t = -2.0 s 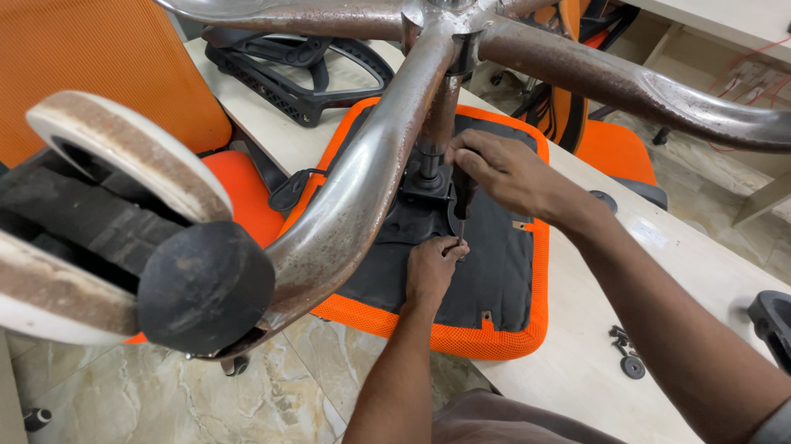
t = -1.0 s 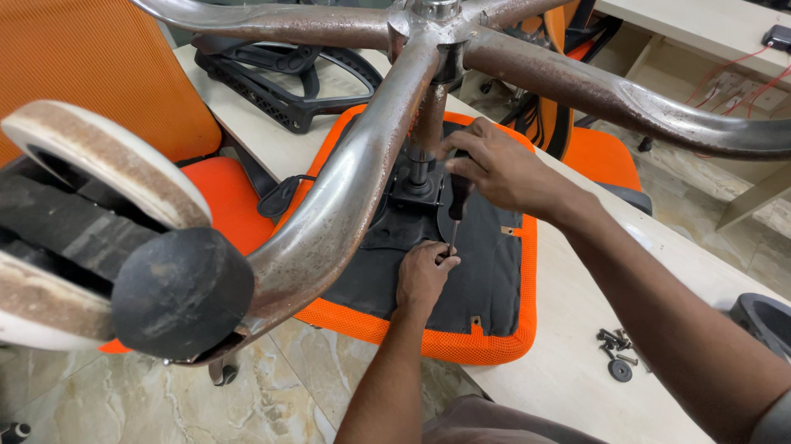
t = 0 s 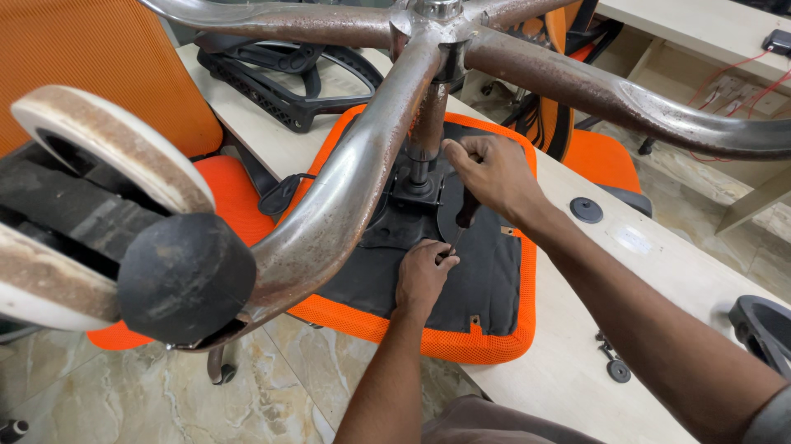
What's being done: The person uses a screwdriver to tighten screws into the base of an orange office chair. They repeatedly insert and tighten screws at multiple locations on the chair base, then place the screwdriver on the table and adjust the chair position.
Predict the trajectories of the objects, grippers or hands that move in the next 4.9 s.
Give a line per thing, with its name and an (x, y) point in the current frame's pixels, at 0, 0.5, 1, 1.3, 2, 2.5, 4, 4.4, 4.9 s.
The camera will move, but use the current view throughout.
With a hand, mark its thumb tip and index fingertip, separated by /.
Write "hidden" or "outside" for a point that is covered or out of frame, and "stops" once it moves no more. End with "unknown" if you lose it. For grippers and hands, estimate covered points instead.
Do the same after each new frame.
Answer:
right hand: (445, 144)/(475, 174) (443, 167)/(435, 165) (455, 169)/(457, 156) (456, 128)/(445, 165) (437, 138)/(457, 134) (443, 131)/(442, 158) (439, 169)/(476, 182) (443, 135)/(437, 162) (426, 171)/(438, 189)

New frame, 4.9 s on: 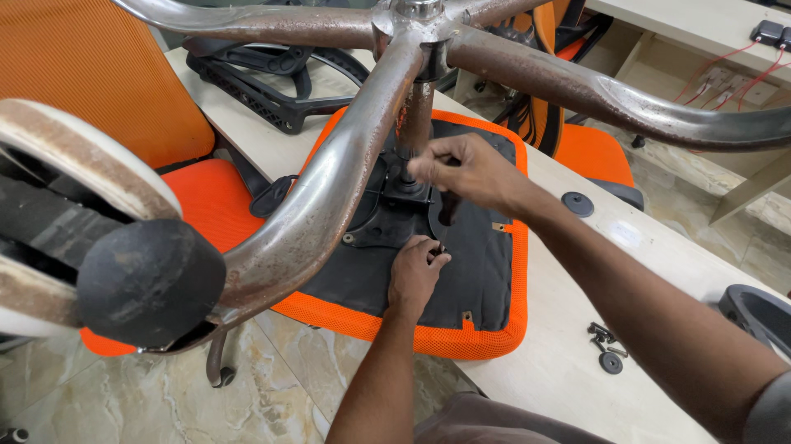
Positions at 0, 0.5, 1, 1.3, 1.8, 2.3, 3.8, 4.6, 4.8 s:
right hand: (415, 169)/(428, 187) (436, 166)/(416, 167) (411, 172)/(414, 161) (412, 155)/(425, 151) (450, 116)/(449, 145) (426, 151)/(435, 154) (416, 154)/(432, 151) (442, 146)/(458, 148) (447, 167)/(431, 159)

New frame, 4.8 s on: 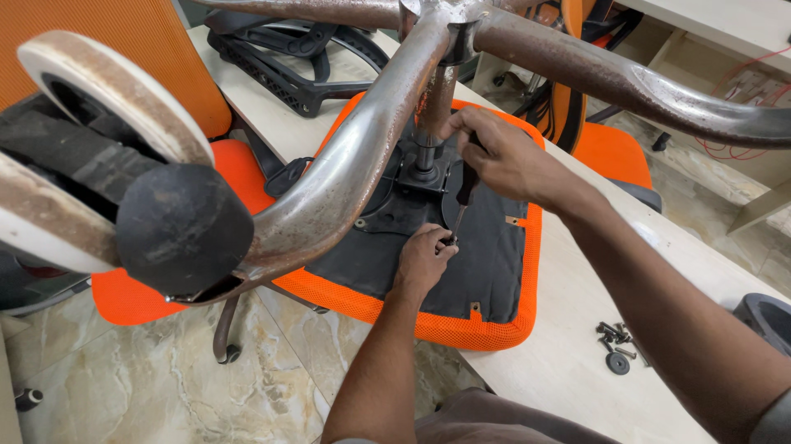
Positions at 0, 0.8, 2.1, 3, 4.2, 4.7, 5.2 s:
right hand: (464, 152)/(448, 144) (457, 134)/(438, 103) (440, 147)/(431, 143) (448, 135)/(450, 138) (464, 123)/(456, 129) (454, 135)/(446, 106) (467, 140)/(467, 129)

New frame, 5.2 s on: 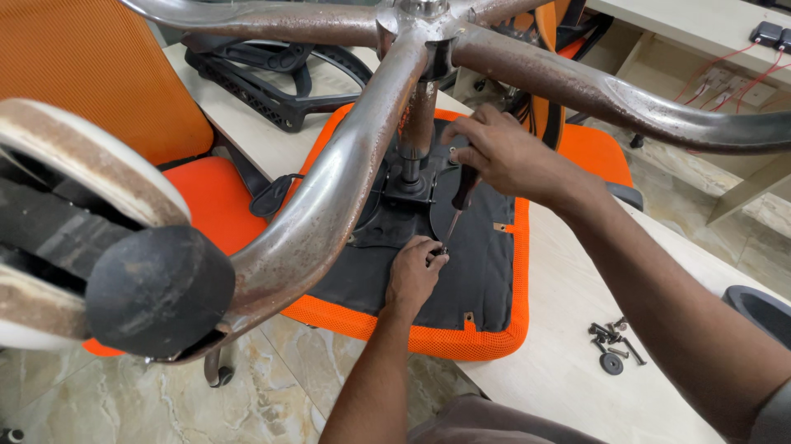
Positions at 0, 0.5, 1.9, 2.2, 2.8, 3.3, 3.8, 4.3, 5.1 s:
dark-handled screwdriver: (463, 195) (464, 197) (460, 195) (463, 199) (460, 202) (457, 202) (452, 196) (447, 196) (460, 203)
right hand: (450, 154)/(450, 143) (450, 143)/(465, 143) (439, 155)/(440, 136) (444, 134)/(451, 128) (440, 131)/(434, 144) (446, 127)/(430, 143) (427, 157)/(424, 148) (441, 148)/(432, 130) (449, 120)/(433, 144)

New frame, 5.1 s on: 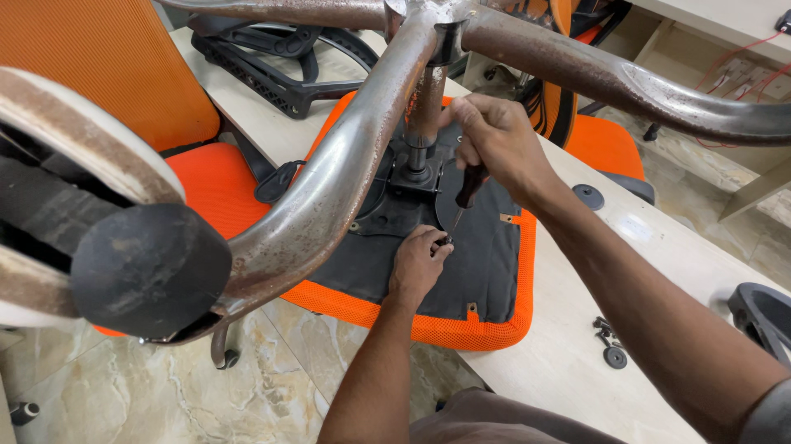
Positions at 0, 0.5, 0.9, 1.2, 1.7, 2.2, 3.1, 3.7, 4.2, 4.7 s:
dark-handled screwdriver: (468, 190) (463, 194) (463, 186) (465, 189) (454, 188) (460, 183) (456, 188) (460, 183) (459, 187) (451, 184)
right hand: (459, 103)/(443, 129) (435, 121)/(424, 132) (442, 157)/(434, 124) (447, 129)/(448, 147) (434, 153)/(421, 140) (448, 149)/(432, 122) (431, 136)/(437, 130) (434, 119)/(450, 111) (446, 114)/(431, 124) (443, 144)/(428, 117)

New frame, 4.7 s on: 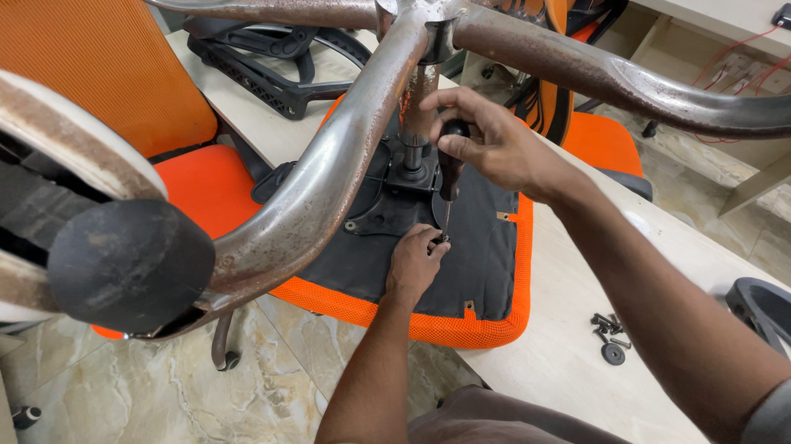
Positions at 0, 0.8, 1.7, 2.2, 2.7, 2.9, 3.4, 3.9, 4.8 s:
right hand: (440, 143)/(424, 117) (427, 131)/(437, 130) (436, 144)/(420, 111) (435, 134)/(438, 125) (439, 117)/(457, 117) (444, 125)/(434, 117) (441, 131)/(438, 117) (447, 113)/(465, 108) (447, 138)/(434, 108)

